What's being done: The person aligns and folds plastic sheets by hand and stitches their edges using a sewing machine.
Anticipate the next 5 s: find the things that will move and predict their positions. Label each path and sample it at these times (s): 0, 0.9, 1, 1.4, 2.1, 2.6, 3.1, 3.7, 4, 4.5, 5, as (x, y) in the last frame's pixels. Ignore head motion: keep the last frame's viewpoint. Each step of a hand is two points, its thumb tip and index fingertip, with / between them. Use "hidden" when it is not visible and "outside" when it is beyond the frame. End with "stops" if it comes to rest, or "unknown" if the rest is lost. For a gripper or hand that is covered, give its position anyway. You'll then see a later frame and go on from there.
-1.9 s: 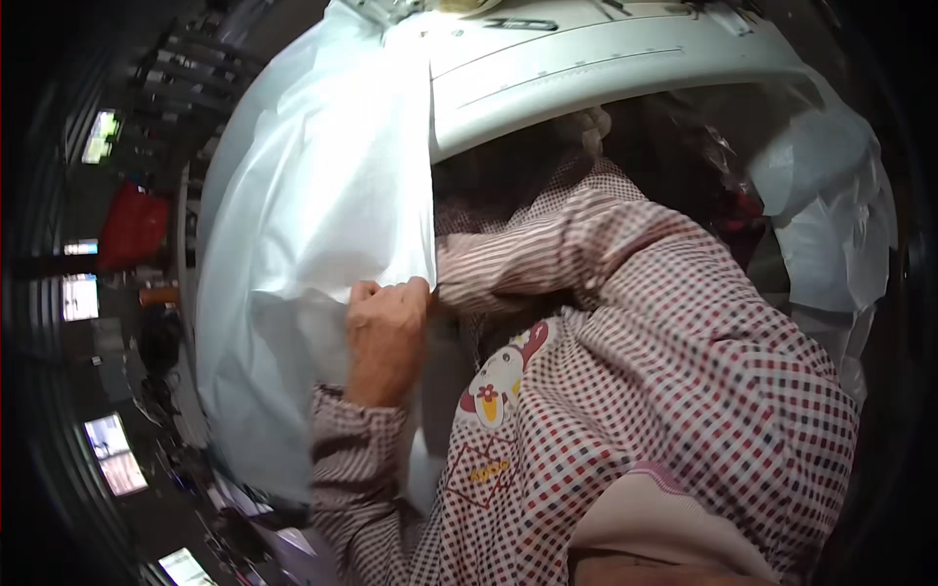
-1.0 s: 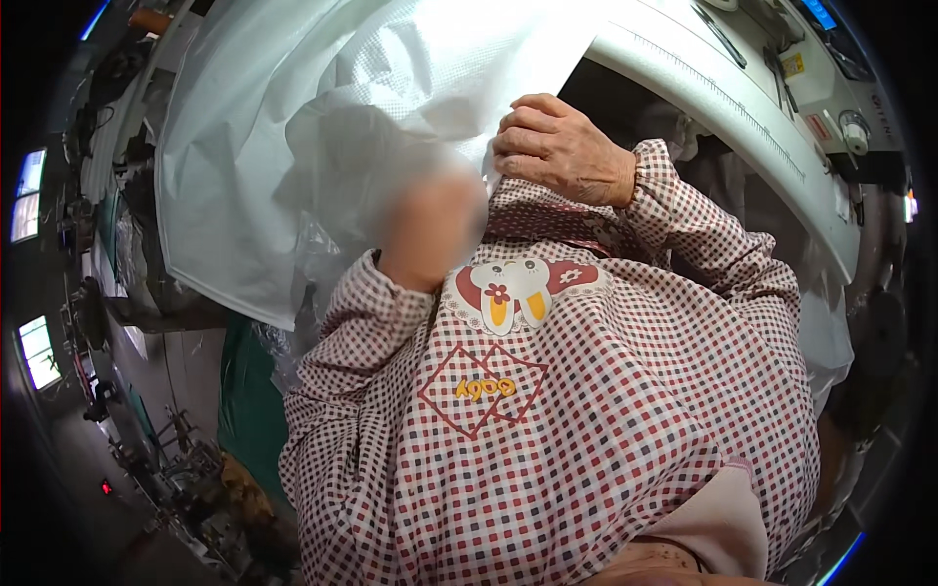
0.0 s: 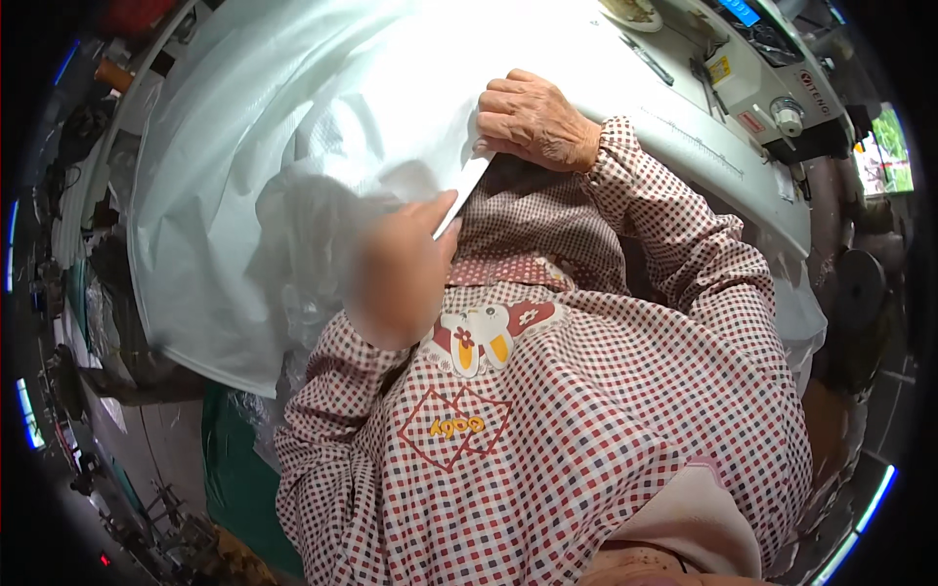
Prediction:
white woven plastic sheet: (308, 168) (416, 114) (425, 106) (414, 88) (387, 52) (380, 48) (394, 42) (398, 31) (388, 34) (384, 38) (381, 53)
left hand: (449, 226)/(451, 186) (498, 304)/(514, 277) (517, 297)/(529, 278) (528, 248)/(525, 250) (553, 107)/(544, 109) (550, 82)/(538, 79) (536, 92)/(542, 84) (539, 62)/(533, 61) (532, 60)/(528, 41) (539, 63)/(528, 36) (542, 72)/(536, 42)
right hand: (475, 151)/(488, 130) (544, 90)/(568, 66) (551, 80)/(580, 61) (552, 71)/(579, 61) (553, 65)/(568, 59) (565, 66)/(556, 65) (564, 72)/(556, 76) (566, 78)/(556, 77) (559, 81)/(555, 76) (572, 74)/(571, 76) (596, 45)/(589, 50)

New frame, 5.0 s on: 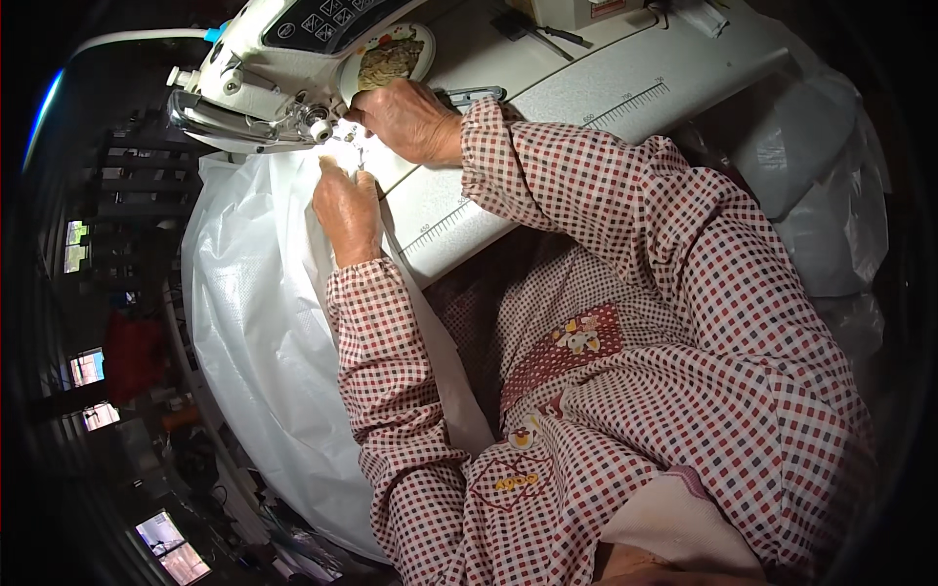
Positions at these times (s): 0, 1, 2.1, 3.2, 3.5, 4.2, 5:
white woven plastic sheet: (267, 315) (276, 319) (262, 369) (265, 351) (258, 353) (254, 336) (302, 359)
clear plastic film: hidden hidden (276, 346) (322, 354) stops
left hand: (360, 177)/(329, 162) (373, 184)/(341, 163) (399, 403)/(367, 363) (416, 449)/(413, 438) (436, 424)/(433, 413) (420, 439)/(388, 416) (370, 417)/(364, 406)
right hand: (360, 115)/(364, 120) (374, 123)/(375, 124) (342, 204)/(328, 203) (452, 218)/(420, 183) (430, 406)/(394, 392) (410, 389)/(399, 379) (389, 359)/(380, 353)

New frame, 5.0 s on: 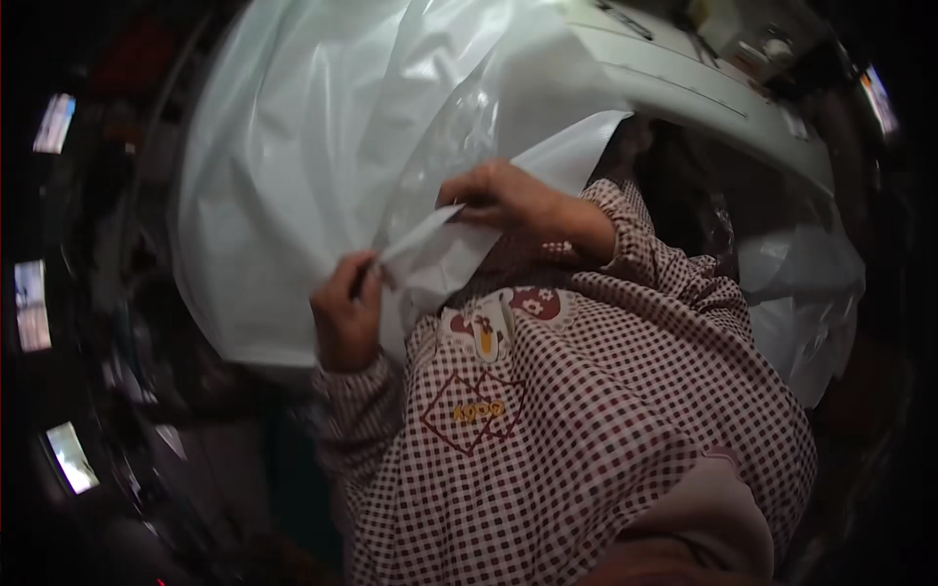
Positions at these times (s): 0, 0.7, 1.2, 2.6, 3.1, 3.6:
white woven plastic sheet: (359, 161) (354, 203) (402, 220) (335, 132) (314, 133) (303, 138)
clear plastic film: (454, 139) (454, 139) hidden (443, 167) hidden hidden
left hand: (371, 271)/(373, 256) (216, 358)/(209, 351) (190, 448)/(193, 445) (342, 254)/(321, 239) (266, 400)/(254, 395) (243, 402)/(230, 397)
right hand: (453, 225)/(445, 214) (606, 150)/(597, 153) (778, 151)/(782, 145) (439, 83)/(414, 72) (464, 100)/(447, 87) (470, 109)/(453, 99)

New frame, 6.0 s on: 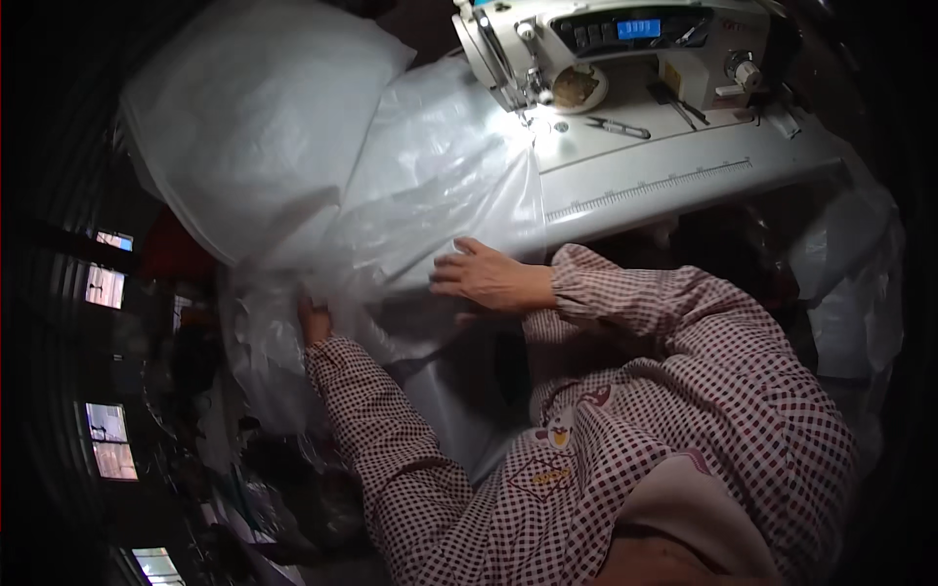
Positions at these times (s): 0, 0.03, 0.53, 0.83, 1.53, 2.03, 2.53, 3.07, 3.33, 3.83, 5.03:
white woven plastic sheet: (300, 161) (314, 162) (329, 202) (370, 239) (351, 264) stops
clear plastic film: (359, 256) (363, 257) (372, 274) (350, 301) (377, 273) (441, 304) (453, 336) (447, 335) (452, 331) (480, 321) (462, 332)
left hand: (323, 302)/(314, 291) (328, 295)/(318, 283) (488, 308)/(478, 295) (446, 223)/(429, 195) (373, 297)/(355, 278) (402, 451)/(383, 428) (486, 416)/(480, 393) (542, 341)/(535, 313) (543, 336)/(548, 332) (434, 334)/(437, 337) (386, 305)/(386, 305)
right hand: (454, 314)/(440, 280) (473, 324)/(455, 293) (524, 275)/(527, 265) (527, 350)/(518, 346) (487, 190)/(484, 191) (515, 373)/(508, 380) (538, 367)/(535, 370) (556, 402)/(545, 385) (539, 346)/(538, 355) (552, 345)/(558, 356) (551, 338)/(559, 348)

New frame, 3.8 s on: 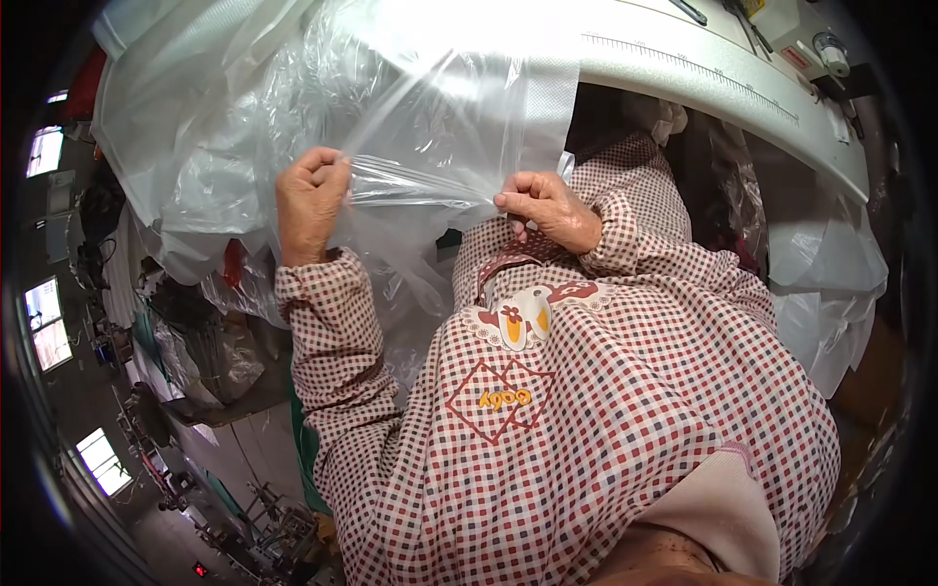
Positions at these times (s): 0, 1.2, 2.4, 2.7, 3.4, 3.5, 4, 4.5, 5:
white woven plastic sheet: (220, 125) (220, 125) (220, 125) (217, 25) (222, 68) (204, 95) (225, 61) (224, 154) (218, 173)
clear plastic film: (410, 146) (384, 156) (386, 129) (399, 121) (389, 141) (371, 148) (353, 111) (367, 168) (364, 154)
left hand: (346, 156)/(350, 160) (289, 112)/(292, 112) (489, 213)/(489, 201) (477, 194)/(478, 191) (511, 202)/(500, 205) (503, 201)/(487, 210) (453, 210)/(450, 209) (499, 230)/(500, 239) (499, 238)/(501, 243)
right hand: (497, 198)/(501, 214) (496, 189)/(501, 205) (546, 132)/(571, 113) (525, 158)/(527, 161) (504, 253)/(511, 246) (487, 269)/(493, 259) (404, 287)/(407, 269) (532, 77)/(513, 76) outside

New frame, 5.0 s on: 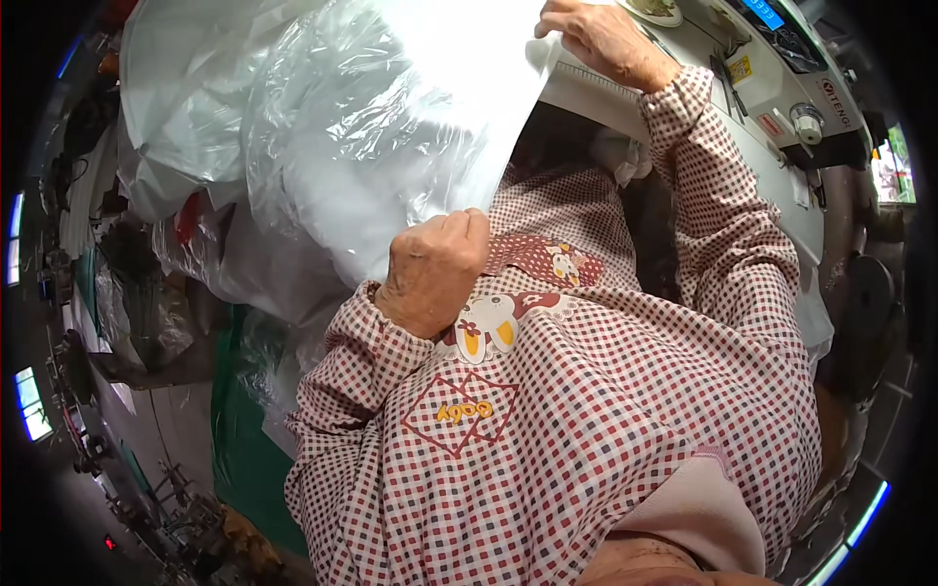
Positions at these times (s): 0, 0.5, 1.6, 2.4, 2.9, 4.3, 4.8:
white woven plastic sheet: (227, 103) (235, 88) outside outside outside (232, 10) (232, 10)
clear plastic film: (366, 125) (366, 121) (410, 27) (362, 39) (382, 51) (401, 101) (397, 114)
left hand: (462, 237)/(463, 241) (449, 243)/(467, 191) (536, 107)/(530, 112) (539, 50)/(516, 3) (428, 169)/(418, 170) (467, 274)/(478, 241) (419, 192)/(416, 192)
right hand: (564, 34)/(548, 28) (562, 26)/(560, 22) (563, 14)/(576, 13) outside (555, 167)/(550, 161) (469, 187)/(445, 187) (468, 196)/(449, 202)

